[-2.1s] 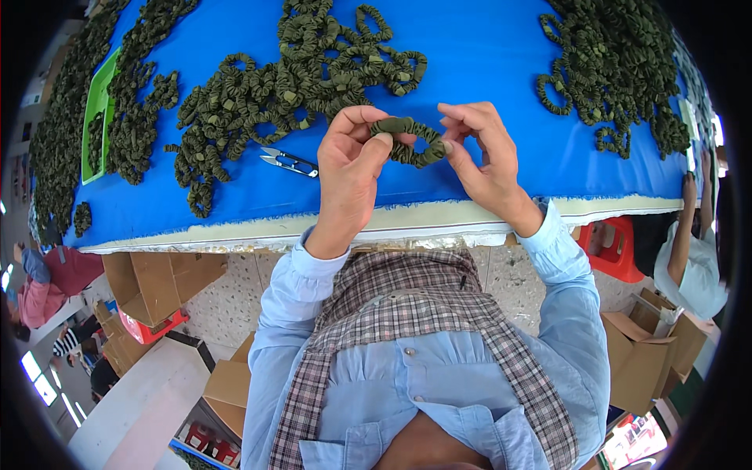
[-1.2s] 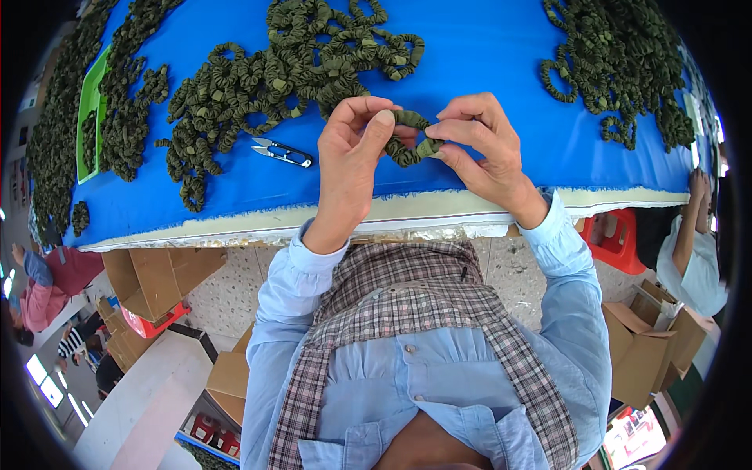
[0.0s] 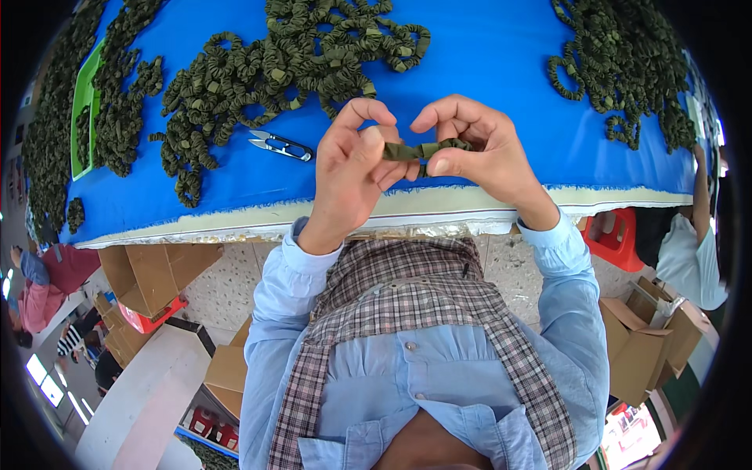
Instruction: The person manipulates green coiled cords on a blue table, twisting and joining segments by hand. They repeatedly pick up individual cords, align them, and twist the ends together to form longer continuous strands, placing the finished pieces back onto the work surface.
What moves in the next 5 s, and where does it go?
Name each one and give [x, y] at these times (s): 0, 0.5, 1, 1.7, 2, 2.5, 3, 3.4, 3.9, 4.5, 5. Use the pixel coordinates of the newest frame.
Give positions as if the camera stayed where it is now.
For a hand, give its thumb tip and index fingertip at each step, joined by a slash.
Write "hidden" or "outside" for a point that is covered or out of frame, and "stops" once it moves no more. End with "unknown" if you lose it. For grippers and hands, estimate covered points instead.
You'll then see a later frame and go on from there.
olive green ruched fabric hair tie: [424, 152] [413, 156] [420, 154] [404, 151] [421, 153] [427, 154] [424, 149] [410, 142] [424, 137] [428, 151] [429, 157]
left hand: [380, 129]/[388, 120] [372, 144]/[365, 130] [397, 152]/[395, 156] [375, 146]/[382, 140] [407, 146]/[404, 141] [399, 138]/[383, 120] [389, 147]/[384, 138] [390, 139]/[399, 138] [403, 131]/[400, 118] [391, 146]/[383, 118] [388, 154]/[384, 136]
right hand: [425, 157]/[419, 129] [424, 161]/[419, 144] [418, 167]/[413, 127] [419, 145]/[418, 125] [415, 159]/[413, 105] [401, 168]/[400, 142] [418, 156]/[419, 142] [418, 148]/[416, 107] [437, 133]/[428, 106] [406, 170]/[401, 138] [413, 163]/[411, 153]

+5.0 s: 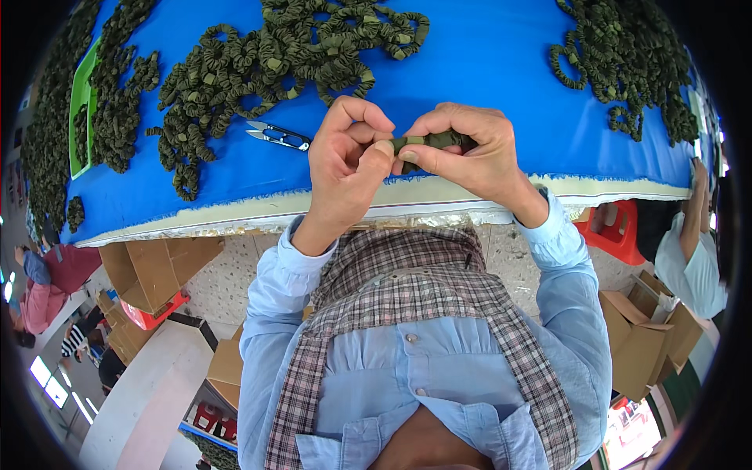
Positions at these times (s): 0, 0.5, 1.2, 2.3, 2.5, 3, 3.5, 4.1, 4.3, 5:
olive green ruched fabric hair tie: [429, 145] [418, 140] [426, 138] [429, 135] [434, 133] [430, 133] [429, 132] [427, 129] [427, 132] [417, 129]
left hand: [387, 141]/[382, 123] [385, 131]/[383, 131] [390, 122]/[391, 128] [400, 119]/[400, 138] [410, 117]/[404, 139] [408, 116]/[396, 133] [401, 108]/[390, 134] [389, 103]/[394, 121] [386, 99]/[392, 107] [404, 117]/[398, 116]
right hand: [413, 151]/[411, 140] [415, 147]/[412, 121] [422, 136]/[419, 125] [417, 143]/[418, 123] [407, 153]/[405, 112] [415, 145]/[415, 123] [411, 137]/[408, 116] [419, 138]/[408, 111] [413, 143]/[402, 123] [426, 119]/[427, 112]

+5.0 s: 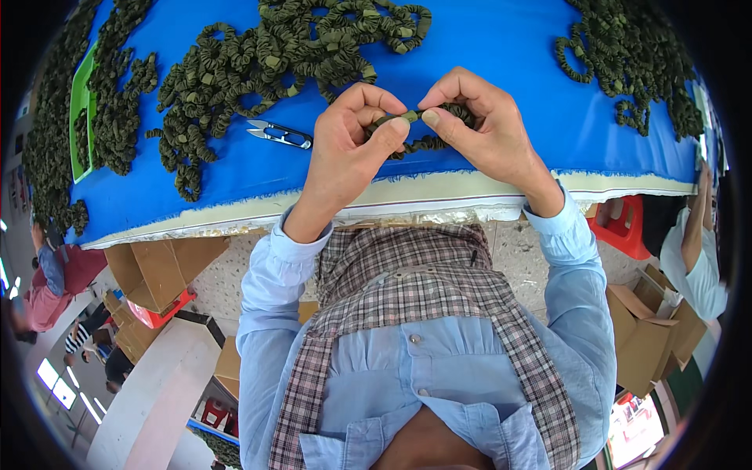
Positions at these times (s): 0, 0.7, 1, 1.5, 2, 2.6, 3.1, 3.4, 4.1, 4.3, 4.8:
olive green ruched fabric hair tie: [421, 126] [429, 128] [433, 128] [432, 127] [430, 123] [432, 129] [426, 138] [428, 127] [433, 123] [435, 117] [436, 125]
left hand: [408, 114]/[402, 112] [413, 121]/[413, 120] [416, 116]/[415, 117] [418, 120]/[412, 124] [412, 116]/[397, 124] [409, 122]/[383, 100] [409, 139]/[398, 127] [414, 126]/[412, 132] [405, 107]/[403, 111] [398, 100]/[402, 106] [402, 109]/[404, 117]
right hand: [430, 115]/[431, 108] [436, 120]/[447, 115] [433, 124]/[442, 117] [419, 137]/[411, 114] [420, 132]/[423, 114] [415, 143]/[416, 129] [417, 150]/[430, 132] [419, 141]/[425, 110] [428, 126]/[428, 107] [428, 123]/[428, 103] [425, 125]/[418, 109]

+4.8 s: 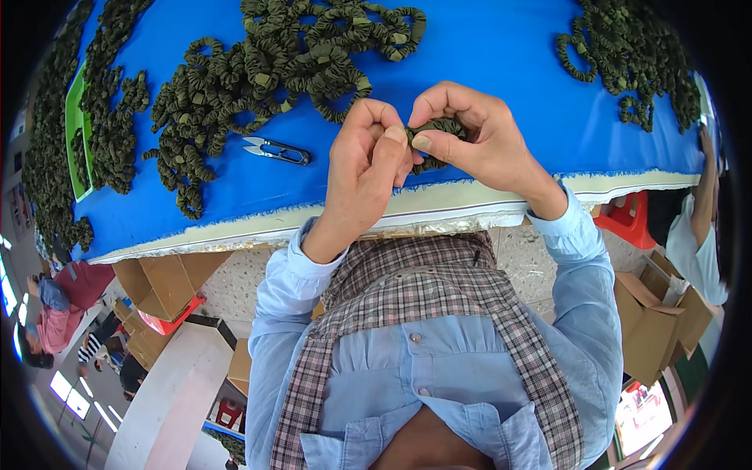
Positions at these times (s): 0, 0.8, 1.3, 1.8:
left hand: [399, 123]/[401, 130] [403, 136]/[398, 132] [399, 137]/[393, 132] [413, 138]/[393, 122]
right hand: [423, 138]/[416, 122] [428, 146]/[432, 130] [431, 147]/[433, 136] [416, 157]/[412, 126]

